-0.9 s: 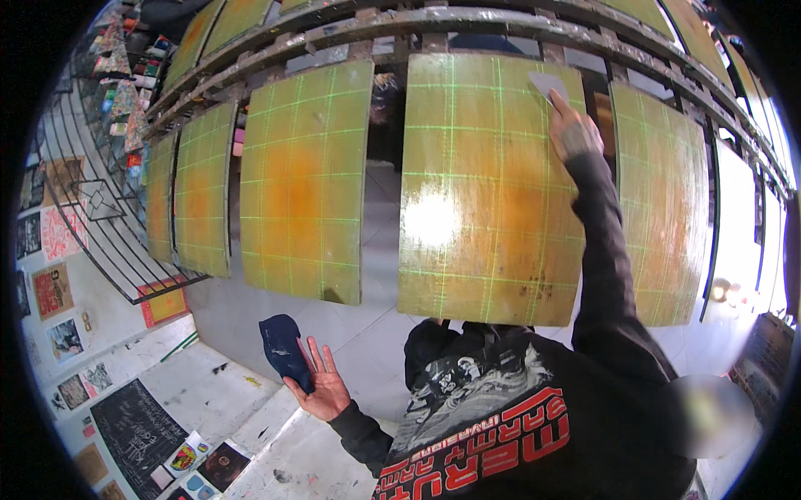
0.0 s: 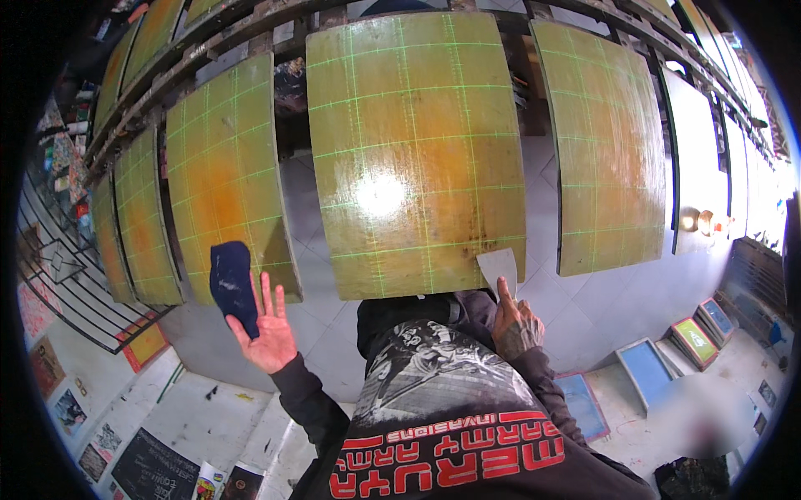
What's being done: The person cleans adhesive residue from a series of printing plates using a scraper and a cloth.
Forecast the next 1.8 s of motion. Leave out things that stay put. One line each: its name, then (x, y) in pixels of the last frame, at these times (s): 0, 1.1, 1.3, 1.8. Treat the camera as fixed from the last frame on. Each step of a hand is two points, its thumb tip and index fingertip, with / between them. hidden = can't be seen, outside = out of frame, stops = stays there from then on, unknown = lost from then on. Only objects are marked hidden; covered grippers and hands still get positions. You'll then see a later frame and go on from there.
flat gray scraper: (498, 269) (496, 244) (494, 274) (499, 276)
dark blue cloth: (233, 286) (238, 321) (231, 299) hidden
left hand: (227, 326)/(243, 288) (236, 353)/(240, 317) (226, 333)/(234, 295) unknown
right hand: (501, 310)/(505, 275) (518, 277)/(513, 253) (512, 308)/(509, 283) (503, 302)/(505, 276)

